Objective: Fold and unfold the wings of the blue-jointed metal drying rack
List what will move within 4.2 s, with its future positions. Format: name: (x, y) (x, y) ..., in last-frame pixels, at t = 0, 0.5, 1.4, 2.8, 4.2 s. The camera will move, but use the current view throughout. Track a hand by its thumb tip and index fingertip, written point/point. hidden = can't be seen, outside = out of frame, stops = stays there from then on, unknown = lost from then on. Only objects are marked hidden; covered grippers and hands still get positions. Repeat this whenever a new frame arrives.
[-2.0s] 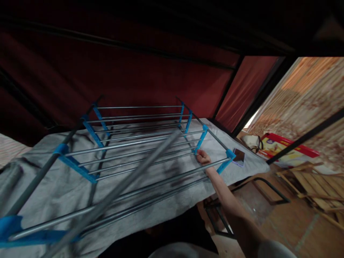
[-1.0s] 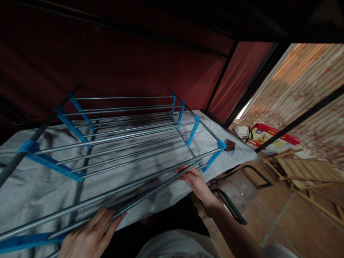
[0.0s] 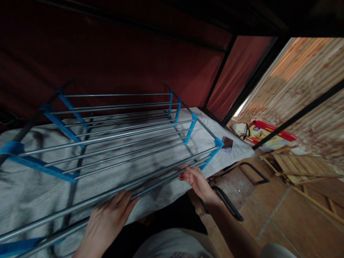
metal rack with blue joints: (132, 138) (132, 138) (132, 138) (133, 151) (126, 147)
grey metal rod: (140, 193) (138, 193) (133, 196) (152, 190) (143, 191)
left hand: (132, 200)/(132, 200) (135, 196)/(132, 199) (138, 196)/(134, 197) outside/(2, 246) outside/(4, 234)
right hand: (187, 168)/(185, 170) (187, 167)/(184, 169) (178, 180)/(175, 186) (156, 190)/(152, 186) (68, 230)/(74, 231)

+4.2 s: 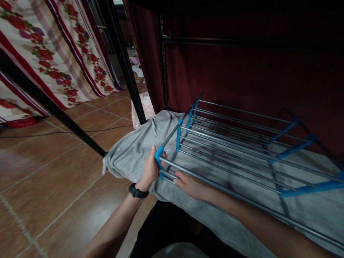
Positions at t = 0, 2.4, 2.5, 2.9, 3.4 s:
grey metal rod: (226, 206) (225, 209) (226, 210) (227, 212) (229, 214)
right hand: (174, 181)/(175, 184) (176, 176)/(171, 173) (177, 176)/(171, 174) unknown

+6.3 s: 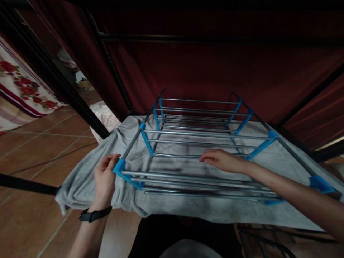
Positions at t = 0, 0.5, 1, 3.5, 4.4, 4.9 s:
left hand: (118, 157)/(119, 158) (145, 152)/(145, 148) (149, 156)/(151, 150) (154, 149)/(152, 149) stops
right hand: (205, 160)/(199, 164) (179, 158)/(173, 159) (176, 154)/(172, 154) (169, 152)/(167, 152) (168, 152)/(168, 155) (167, 153)/(168, 155)

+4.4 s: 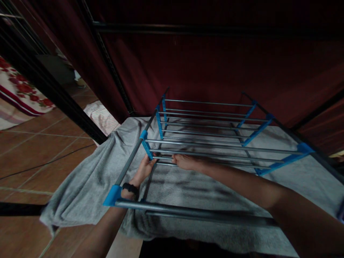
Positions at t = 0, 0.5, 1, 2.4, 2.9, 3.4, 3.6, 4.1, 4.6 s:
grey metal rod: (204, 168) (205, 168) (206, 168) (199, 165) stops
right hand: (173, 162)/(173, 164) (172, 162)/(173, 165) (175, 163)/(173, 166) (334, 198)/(326, 197) (283, 185)/(278, 181) unknown

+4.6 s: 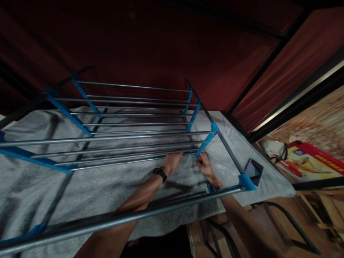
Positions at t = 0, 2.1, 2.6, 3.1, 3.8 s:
left hand: (180, 157)/(183, 155) (163, 173)/(167, 160) outside outside/(7, 190) (71, 177)/(70, 172)

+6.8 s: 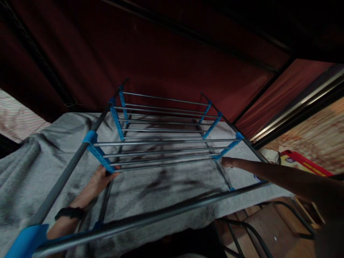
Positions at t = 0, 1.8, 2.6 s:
metal rack with blue joints: (164, 147) (175, 153) (175, 153)
grey metal rod: (179, 212) (179, 212) (184, 206)
left hand: (120, 172)/(117, 170) (105, 182)/(105, 176) (93, 239)/(96, 228)

